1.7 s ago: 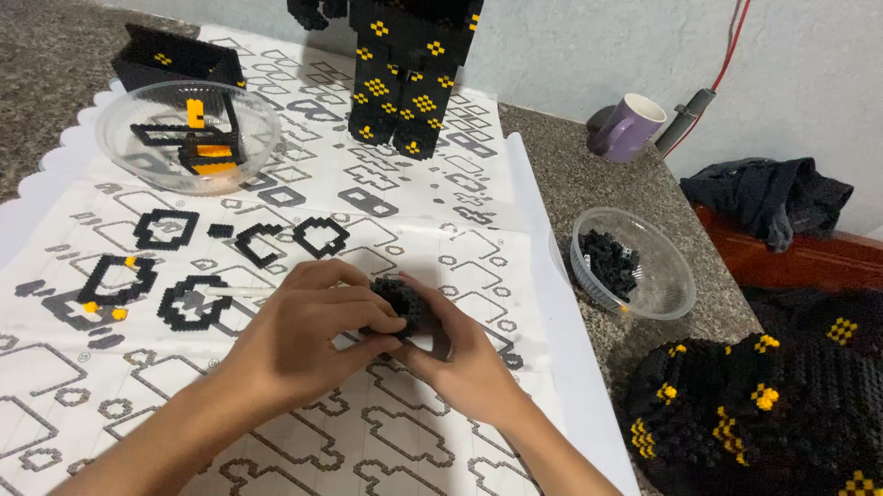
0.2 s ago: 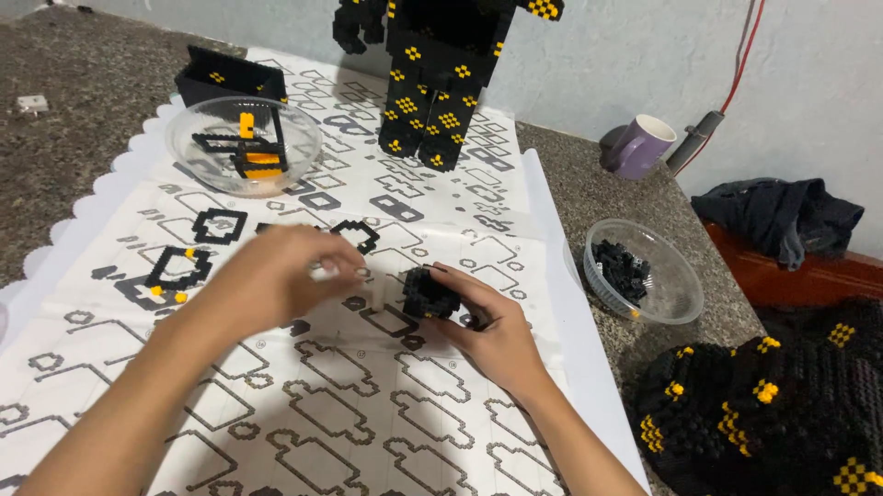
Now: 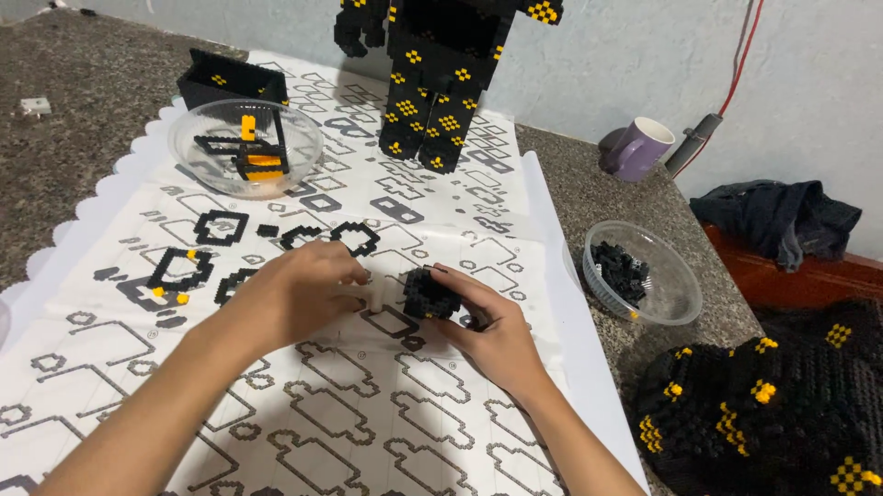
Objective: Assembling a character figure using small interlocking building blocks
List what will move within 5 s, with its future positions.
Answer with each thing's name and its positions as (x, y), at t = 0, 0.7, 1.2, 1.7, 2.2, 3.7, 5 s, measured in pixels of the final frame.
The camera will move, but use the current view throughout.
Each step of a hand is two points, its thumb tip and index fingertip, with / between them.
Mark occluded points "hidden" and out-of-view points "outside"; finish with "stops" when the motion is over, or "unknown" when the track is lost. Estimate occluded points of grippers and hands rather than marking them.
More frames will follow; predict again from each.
small white plastic hammer: (382, 284) (442, 279) (440, 291) (423, 266) (406, 279) (418, 280) (419, 290)
left hand: (358, 305)/(368, 287) (428, 282)/(435, 276) (419, 298)/(429, 299) (403, 270)/(413, 270) (395, 285)/(398, 285) (402, 287)/(408, 285) (403, 296)/(411, 292)

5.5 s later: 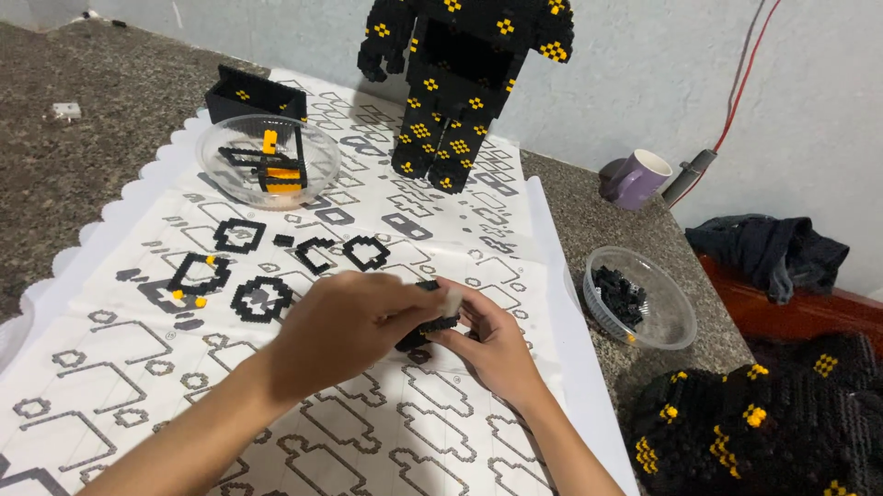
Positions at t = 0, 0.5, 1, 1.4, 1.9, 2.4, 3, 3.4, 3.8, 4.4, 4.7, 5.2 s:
black and yellow hollow block assembly: (429, 322) (430, 317) (424, 316) (429, 316) (451, 327) (452, 329) (436, 320) (446, 322) (441, 323) (439, 323) (436, 322) (444, 321)
small white plastic hammer: (446, 300) (422, 299) (417, 280) (422, 293) (437, 279) (446, 299) (435, 287) (435, 277) (436, 288) (426, 281) (419, 287) hidden
left hand: (423, 310)/(435, 305) (408, 304)/(413, 297) (407, 287)/(412, 277) (409, 297)/(414, 293) (423, 298)/(430, 285) (440, 307)/(446, 297) (421, 292)/(432, 286) (418, 289)/(431, 275) (416, 297)/(430, 300) (417, 299)/(411, 315) (407, 290)/(405, 303) (410, 307)/(406, 294)
right hand: (432, 336)/(440, 277) (432, 339)/(442, 278) (433, 336)/(442, 277) (437, 336)/(446, 278) (479, 322)/(456, 276) (478, 320)/(452, 274) (452, 316)/(462, 273) (436, 356)/(456, 285) (434, 356)/(453, 282) (432, 357)/(445, 282) (422, 364)/(443, 285) (428, 350)/(448, 286)

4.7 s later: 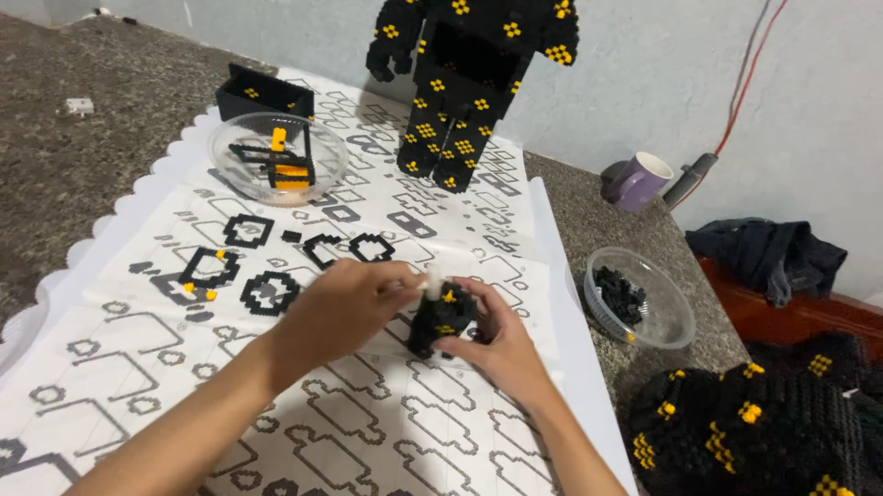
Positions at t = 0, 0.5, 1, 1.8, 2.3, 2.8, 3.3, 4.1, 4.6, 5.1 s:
black and yellow hollow block assembly: (443, 317) (451, 316) (460, 307) (444, 299) (476, 293) (471, 295) (491, 304) (448, 306) (437, 311) (432, 317)
left hand: (416, 285)/(414, 298) (418, 302)/(414, 289) (445, 325)/(459, 287) (438, 297)/(447, 265) (455, 323)/(458, 267) (466, 329)/(464, 260) (477, 347)/(483, 276) (428, 325)/(450, 274) (426, 330)/(445, 279) (420, 340)/(445, 292)
right hand: (430, 357)/(450, 281) (435, 344)/(455, 282) (444, 336)/(497, 281) (430, 346)/(483, 280) (460, 326)/(504, 268) (461, 320)/(515, 269) (461, 326)/(532, 275) (439, 334)/(466, 284) (425, 335)/(448, 297) (423, 343)/(448, 301)

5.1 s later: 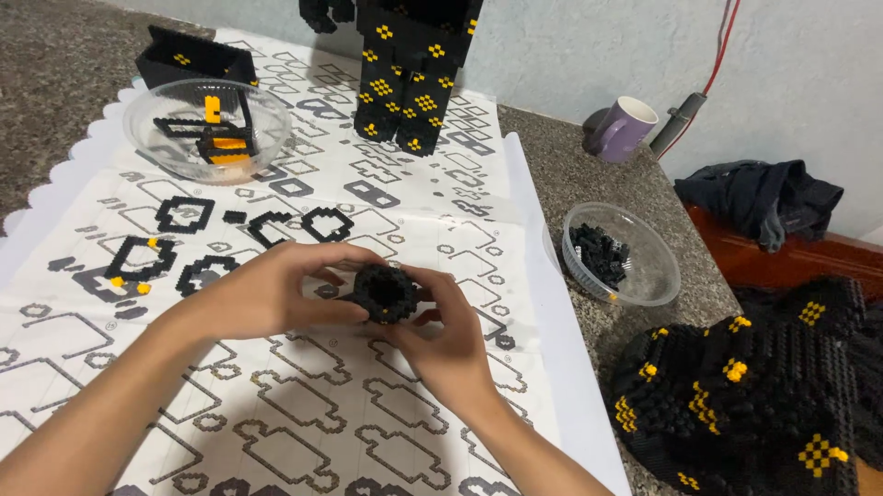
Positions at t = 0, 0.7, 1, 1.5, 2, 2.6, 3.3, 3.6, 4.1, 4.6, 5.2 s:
rounded black block ring: (207, 277) (207, 277) (207, 277) (207, 277) (207, 277) (208, 280) (222, 262) (235, 240) (308, 228) (358, 250) (362, 252)
left hand: (365, 320)/(394, 264) (244, 166)/(262, 150) (222, 156)/(236, 149) (220, 171)/(232, 172) (217, 208)/(230, 210) (190, 269)/(214, 254) (217, 245)/(226, 246) (231, 231)/(237, 220) (304, 216)/(312, 196) (346, 241)/(355, 220) (353, 236)/(363, 221)

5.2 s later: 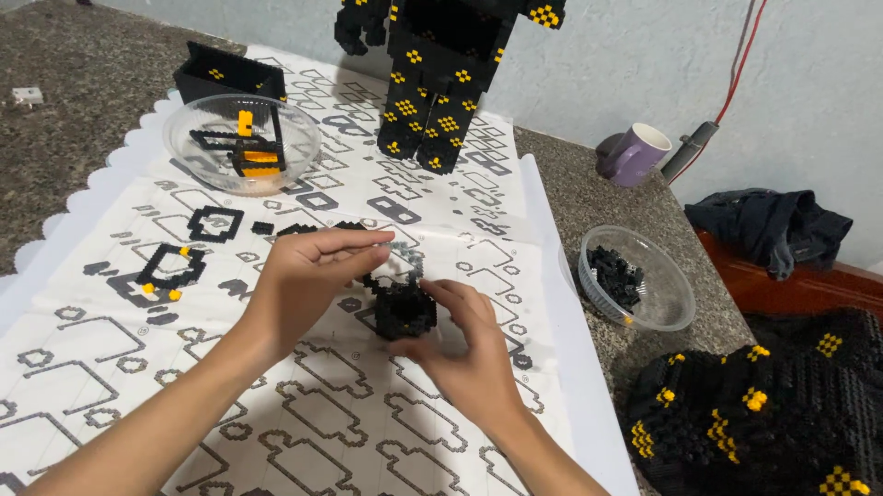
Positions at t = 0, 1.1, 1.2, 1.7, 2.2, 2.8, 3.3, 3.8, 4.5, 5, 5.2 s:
rounded black block ring: (393, 269) (407, 270) (412, 271) (429, 265) (431, 263) (433, 266) (435, 265) (432, 266) (432, 266) (442, 263) (446, 261)
left hand: (387, 253)/(394, 238) (399, 266)/(402, 246) (396, 261)/(404, 250) (402, 273)/(407, 251) (405, 283)/(409, 247) (406, 286)/(410, 254) (407, 286)/(412, 256) (424, 290)/(427, 272) (423, 289)/(427, 280) (422, 285)/(422, 273) (425, 284)/(421, 270)
right hand: (392, 349)/(420, 284) (425, 316)/(417, 309) (430, 313)/(421, 304) (458, 294)/(451, 281) (445, 301)/(437, 295) (448, 299)/(435, 292) (449, 299)/(436, 302) (445, 300)/(430, 299) (439, 304)/(423, 304) (449, 297)/(437, 299) (455, 298)/(444, 297)

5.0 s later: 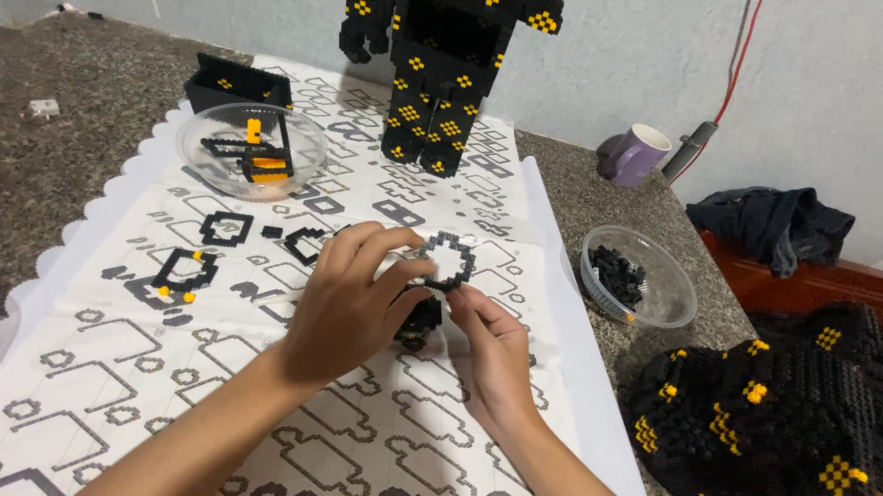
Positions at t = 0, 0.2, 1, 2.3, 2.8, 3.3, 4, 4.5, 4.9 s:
rounded black block ring: (446, 260) (450, 259) (451, 259) (252, 248) stops
tapered black block ring: hidden hidden hidden (356, 240) (471, 259) (466, 259) (452, 260) (435, 267) (431, 269)
left hand: (427, 283)/(427, 271) (430, 282)/(426, 268) (433, 289)/(427, 245) (357, 254)/(356, 250) (437, 285)/(442, 256) (436, 282)/(432, 265) (437, 287)/(441, 255) (429, 287)/(436, 278) (429, 291)/(432, 279)
right hand: (453, 296)/(441, 297) (459, 296)/(448, 295) (460, 295)/(452, 298) (404, 330)/(418, 284) (482, 287)/(465, 282) (486, 283)/(463, 298) (463, 295)/(450, 290) (447, 302)/(434, 292) (447, 301)/(436, 293)

